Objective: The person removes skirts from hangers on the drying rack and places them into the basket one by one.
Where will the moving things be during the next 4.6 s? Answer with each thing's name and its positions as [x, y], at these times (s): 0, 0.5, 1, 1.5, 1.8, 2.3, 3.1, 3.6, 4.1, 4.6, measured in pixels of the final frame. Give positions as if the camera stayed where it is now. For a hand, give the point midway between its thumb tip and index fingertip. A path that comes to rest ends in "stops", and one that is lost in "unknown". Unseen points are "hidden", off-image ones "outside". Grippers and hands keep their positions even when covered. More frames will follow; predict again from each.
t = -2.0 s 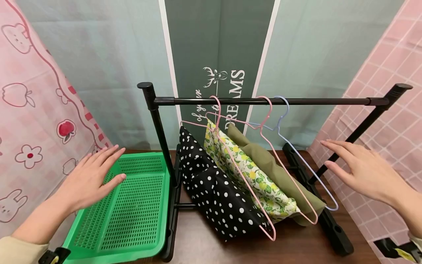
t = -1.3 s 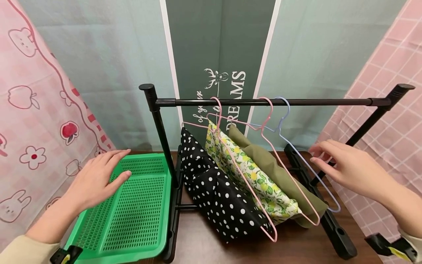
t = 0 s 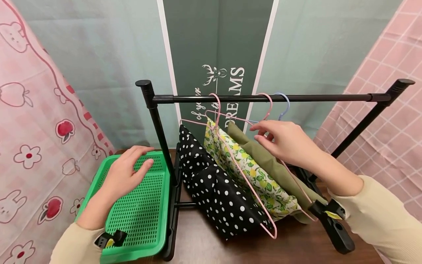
black polka-dot skirt: [216, 192] [216, 192] [216, 192] [216, 192] [216, 192] [213, 193] [213, 177] [213, 174] [217, 174] [221, 173]
pink wire hanger: [218, 130] [218, 130] [218, 130] [217, 131] [216, 130] [215, 130] [220, 118] [225, 114] [230, 111] [234, 112]
left hand: [155, 157] [169, 159] [182, 163] [186, 166] [189, 168] [187, 170] [186, 169] [186, 166] [190, 169] [196, 173]
right hand: [258, 134] [240, 130] [225, 131] [216, 134] [213, 132] [213, 130] [217, 121] [221, 118] [231, 119] [236, 119]

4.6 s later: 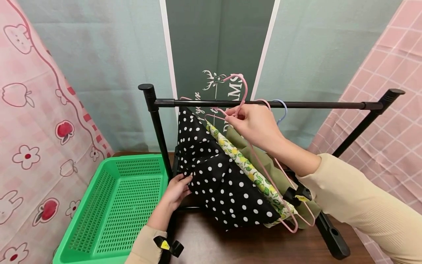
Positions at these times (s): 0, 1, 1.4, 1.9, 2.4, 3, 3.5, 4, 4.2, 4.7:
black polka-dot skirt: [219, 176] [215, 177] [208, 178] [202, 181] [196, 180] [188, 179] [183, 174] [179, 169] [182, 167] [181, 173]
pink wire hanger: [234, 116] [242, 118] [244, 122] [243, 124] [242, 125] [242, 126] [243, 124] [242, 124] [242, 125] [239, 125]
left hand: [195, 176] [185, 175] [177, 173] [168, 175] unknown

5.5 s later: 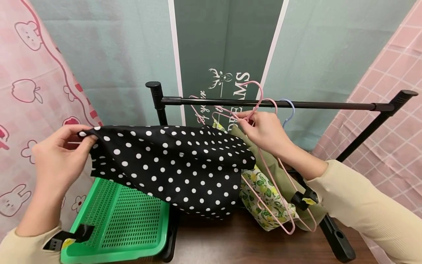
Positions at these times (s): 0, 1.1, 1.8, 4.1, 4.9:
black polka-dot skirt: [177, 166] [112, 169] [99, 166] [132, 197] [133, 202]
pink wire hanger: [246, 120] [245, 116] [252, 119] [360, 114] [396, 113]
left hand: [93, 132] [32, 123] [19, 123] [115, 159] [134, 179]
right hand: [241, 118] [240, 114] [249, 124] [368, 110] [403, 112]

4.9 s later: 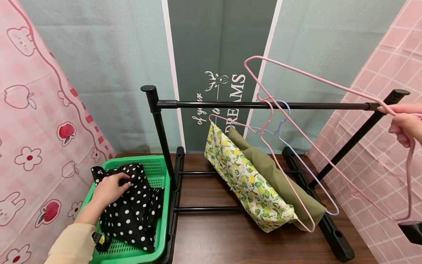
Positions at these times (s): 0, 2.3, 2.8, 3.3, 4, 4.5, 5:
pink wire hanger: [389, 112] hidden hidden [390, 167] [358, 147] [337, 134] [317, 130]
left hand: [131, 183] [132, 174] [136, 172] [139, 173] [143, 174] [155, 175] [160, 175]

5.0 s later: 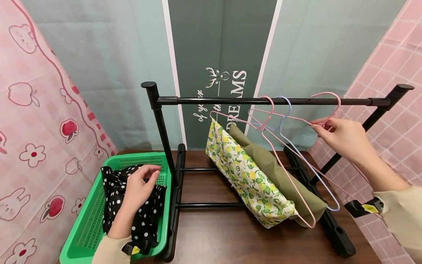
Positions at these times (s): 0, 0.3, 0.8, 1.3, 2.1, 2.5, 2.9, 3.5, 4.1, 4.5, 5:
pink wire hanger: [318, 126] [312, 125] [308, 126] stops
left hand: [161, 172] [165, 172] [168, 172] [169, 172] [169, 171] [167, 170] [168, 170] [178, 171] [187, 174] [191, 174] [198, 176]
right hand: [324, 128] [318, 128] [312, 127] [309, 128] [311, 128] [321, 129] [315, 127] [292, 128] [271, 131] [261, 132] [255, 132]

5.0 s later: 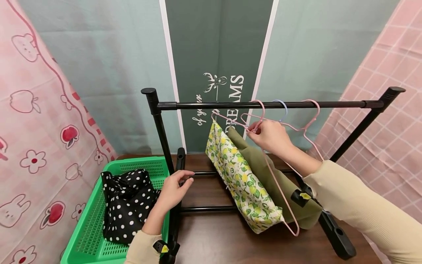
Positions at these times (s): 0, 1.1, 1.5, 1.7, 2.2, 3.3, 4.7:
lemon-print skirt: [241, 179] [240, 173] [237, 172] [235, 172] [230, 171] [221, 172] [211, 174]
pink wire hanger: [254, 131] [249, 123] [244, 120] [243, 117] [239, 115] [248, 121] [246, 125]
left hand: [198, 179] [209, 176] [210, 176] [212, 177] [214, 177] [200, 174] [172, 164]
right hand: [253, 134] [250, 124] [246, 122] [242, 120] [237, 118] [247, 123] [249, 131]

